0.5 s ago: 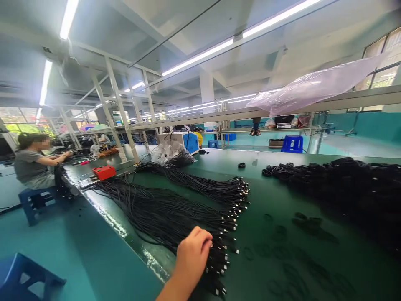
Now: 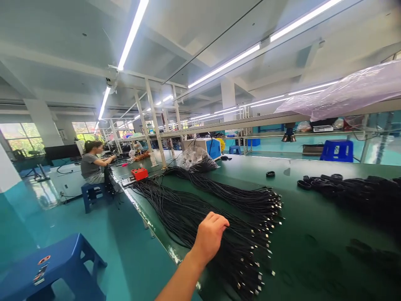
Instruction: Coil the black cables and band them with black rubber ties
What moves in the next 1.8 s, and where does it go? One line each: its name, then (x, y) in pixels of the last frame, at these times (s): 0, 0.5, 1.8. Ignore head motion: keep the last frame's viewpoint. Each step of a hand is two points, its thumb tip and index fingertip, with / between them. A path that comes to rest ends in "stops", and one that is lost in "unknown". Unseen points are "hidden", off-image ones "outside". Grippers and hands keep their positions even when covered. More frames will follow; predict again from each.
black cable: (228, 227) outside outside
left hand: (223, 227)/(229, 229) (322, 298)/(319, 297) (362, 289)/(345, 293)

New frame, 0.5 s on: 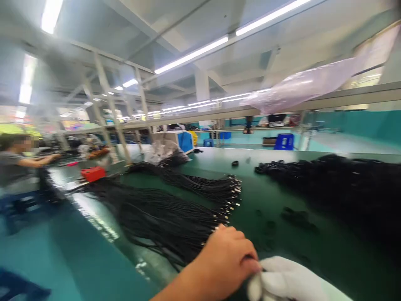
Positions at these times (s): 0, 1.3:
black cable: (251, 280) (296, 268)
left hand: (255, 263)/(253, 263) (277, 248)/(268, 255)
right hand: (259, 272)/(248, 296) (311, 263)/(279, 256)

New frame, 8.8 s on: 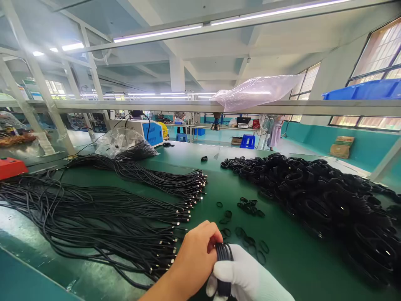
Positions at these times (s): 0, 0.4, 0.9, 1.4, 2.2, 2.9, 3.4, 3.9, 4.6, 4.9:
black cable: (224, 268) (223, 269) (227, 261) (226, 266) (239, 245) (244, 245) (225, 252) (243, 250) (225, 259) (222, 248)
black rubber tie: hidden hidden (213, 234) (213, 234) (222, 250) (224, 244) (230, 271) (240, 253) hidden hidden
left hand: (209, 254)/(218, 251) (208, 251)/(227, 246) (210, 264)/(218, 251) (206, 242)/(213, 236) (224, 243)/(219, 253) (209, 281)/(224, 262) (222, 287)/(228, 255) (215, 233)/(222, 237) (209, 243)/(226, 240) (209, 237)/(223, 230)
right hand: (213, 271)/(204, 270) (213, 271)/(205, 271) (218, 252)/(209, 254) (219, 255)/(211, 264) (230, 235)/(226, 233) (228, 252)/(224, 231) (213, 262)/(212, 231) (245, 273)/(228, 240) (228, 245)/(215, 253) (230, 231)/(208, 242)

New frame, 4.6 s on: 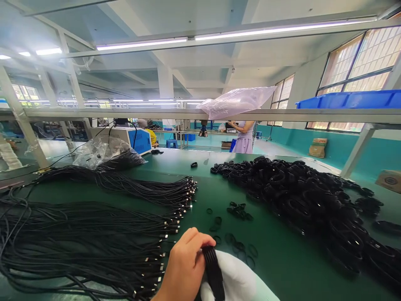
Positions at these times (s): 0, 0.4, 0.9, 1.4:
black cable: (213, 272) (209, 260) (209, 259) (206, 266)
left hand: (197, 256)/(214, 251) (196, 249)/(211, 240) (201, 238)/(205, 242) (205, 262)/(200, 270)
right hand: (215, 256)/(203, 266) (217, 240)/(196, 255) (208, 269)/(201, 242) (203, 286)/(197, 261)

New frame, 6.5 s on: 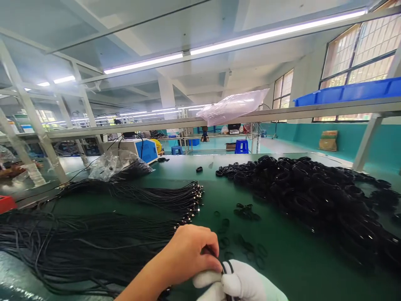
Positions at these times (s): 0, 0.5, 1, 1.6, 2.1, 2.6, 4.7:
black cable: (226, 274) (235, 261) (230, 268) (214, 291) (235, 258) (219, 284) (219, 287)
right hand: (229, 286)/(209, 290) (232, 236)/(223, 230) (233, 271)/(212, 264) (213, 300)/outside (234, 234)/(224, 227) (216, 299)/(199, 292) (213, 287)/(200, 276)

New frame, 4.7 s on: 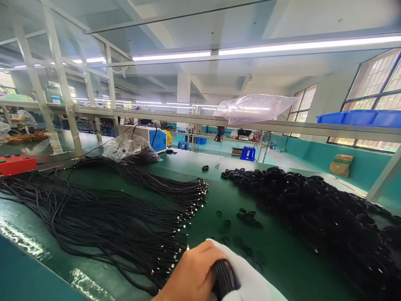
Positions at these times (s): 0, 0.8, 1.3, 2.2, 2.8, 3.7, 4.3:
black cable: (224, 278) (224, 278) (223, 281) (223, 275) (232, 262) (237, 254) (235, 261)
black rubber tie: hidden hidden hidden (210, 239) (210, 239) (220, 250) (214, 253)
left hand: (216, 270)/(228, 279) (211, 263)/(218, 253) (210, 267)/(220, 255) (207, 268)/(212, 257) (203, 247)/(206, 245) (218, 249)/(213, 258) (204, 292)/(208, 273)
right hand: (221, 275)/(207, 263) (219, 279)/(203, 267) (216, 283)/(203, 283) (218, 268)/(206, 269) (224, 257)/(219, 256) (233, 249)/(225, 244) (226, 267)/(221, 252)

